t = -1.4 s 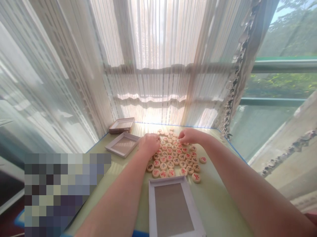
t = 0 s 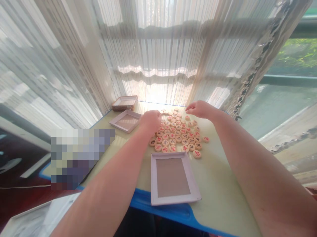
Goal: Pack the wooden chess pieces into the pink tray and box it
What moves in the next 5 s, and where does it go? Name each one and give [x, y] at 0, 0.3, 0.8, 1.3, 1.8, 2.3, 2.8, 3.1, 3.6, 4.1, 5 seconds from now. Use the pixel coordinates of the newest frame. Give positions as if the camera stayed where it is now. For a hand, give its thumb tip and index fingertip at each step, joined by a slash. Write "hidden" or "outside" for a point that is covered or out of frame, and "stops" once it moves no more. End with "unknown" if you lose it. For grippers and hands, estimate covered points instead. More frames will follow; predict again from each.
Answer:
left hand: [160, 115]/[161, 117] [143, 105]/[150, 102] [141, 119]/[149, 118] [157, 125]/[159, 125] [153, 123]/[157, 124] [145, 122]/[154, 117] [143, 123]/[153, 117] [145, 123]/[153, 120] [154, 122]/[152, 119] stops
right hand: [188, 113]/[187, 112] [185, 103]/[183, 103] [177, 116]/[175, 115] [179, 117]/[178, 115] [180, 122]/[178, 118] [179, 124]/[177, 119] [182, 122]/[179, 117] [184, 118]/[181, 115] [179, 117]/[178, 116] [178, 119]/[178, 118] [173, 120]/[173, 120]

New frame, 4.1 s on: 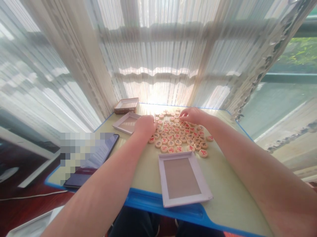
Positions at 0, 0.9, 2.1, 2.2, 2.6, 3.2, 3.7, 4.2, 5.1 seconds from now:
right hand: [180, 119]/[180, 118] [176, 121]/[175, 121] [184, 117]/[183, 117] [183, 117]/[183, 116] [180, 119]/[180, 117] [183, 119]/[180, 115] [186, 114]/[183, 111] [180, 115]/[179, 116] [183, 119]/[180, 116]

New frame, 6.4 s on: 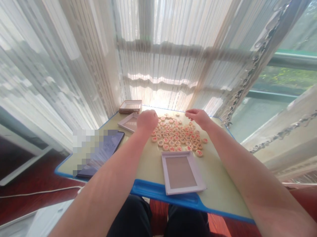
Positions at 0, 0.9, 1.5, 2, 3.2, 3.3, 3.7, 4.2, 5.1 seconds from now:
round wooden chess piece with red character: hidden [175, 162] [177, 157] [172, 158] stops
left hand: [153, 114]/[155, 117] [165, 128]/[169, 129] [164, 154]/[160, 153] [167, 153]/[163, 153] [169, 155]/[165, 155] [169, 155]/[165, 155] [168, 155]/[165, 155] [170, 154]/[165, 154] [172, 150]/[167, 151]
right hand: [186, 115]/[186, 113] [179, 160]/[175, 162] [178, 158]/[177, 158] [177, 159]/[174, 160] [173, 160]/[170, 160] [173, 158]/[170, 160] [171, 160]/[171, 160] [172, 159]/[169, 160] [190, 132]/[185, 131]

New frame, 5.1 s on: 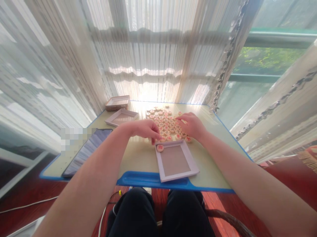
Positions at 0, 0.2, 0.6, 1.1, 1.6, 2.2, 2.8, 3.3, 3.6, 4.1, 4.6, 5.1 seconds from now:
round wooden chess piece with red character: hidden hidden hidden hidden hidden hidden hidden [175, 123] [171, 134] [171, 151] hidden hidden
left hand: [161, 139]/[157, 142] [162, 125]/[160, 127] [157, 120]/[155, 117] [159, 119]/[156, 115] [158, 118]/[154, 112] [157, 115]/[155, 113] [157, 113]/[154, 117] [157, 140]/[150, 140] [157, 144]/[153, 144] [154, 141]/[153, 142] [159, 142]/[157, 142] [159, 141]/[158, 142]
right hand: [179, 121]/[175, 120] [178, 120]/[175, 119] [179, 121]/[178, 121] [180, 121]/[177, 120] [182, 122]/[178, 121] [185, 120]/[184, 119] [184, 120]/[185, 119] [175, 125]/[174, 121] [172, 136]/[169, 134] [171, 151]/[172, 151] [163, 147]/[164, 147] [163, 146]/[161, 147]

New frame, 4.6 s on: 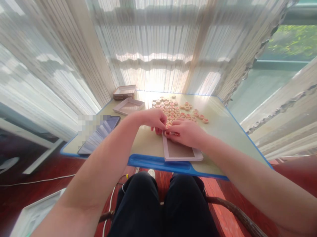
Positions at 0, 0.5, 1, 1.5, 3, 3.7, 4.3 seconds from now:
left hand: [163, 130]/[162, 131] [164, 130]/[162, 130] [163, 128]/[163, 130] [163, 121]/[162, 123] [164, 117]/[162, 120] stops
right hand: [167, 135]/[168, 135] [168, 134]/[165, 135] [168, 134]/[165, 134] [171, 133]/[168, 133] [172, 134]/[172, 131] [175, 134]/[174, 134] [172, 133]/[173, 135]

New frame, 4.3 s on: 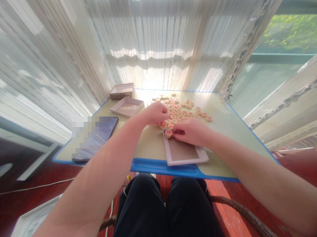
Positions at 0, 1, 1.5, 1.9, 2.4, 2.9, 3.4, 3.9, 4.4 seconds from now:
left hand: [165, 118]/[163, 121] [164, 110]/[162, 114] [162, 105]/[162, 107] [166, 115]/[167, 114] [163, 111]/[165, 109] [154, 110]/[159, 108] [169, 118]/[170, 118] [169, 116]/[164, 120] [163, 114]/[159, 118]
right hand: [175, 134]/[176, 135] [174, 134]/[170, 132] [175, 130]/[169, 125] [187, 111]/[182, 108] [194, 108]/[190, 103] [194, 110]/[190, 107] [186, 111]/[185, 109] [187, 111]/[184, 111] [185, 112]/[186, 113]

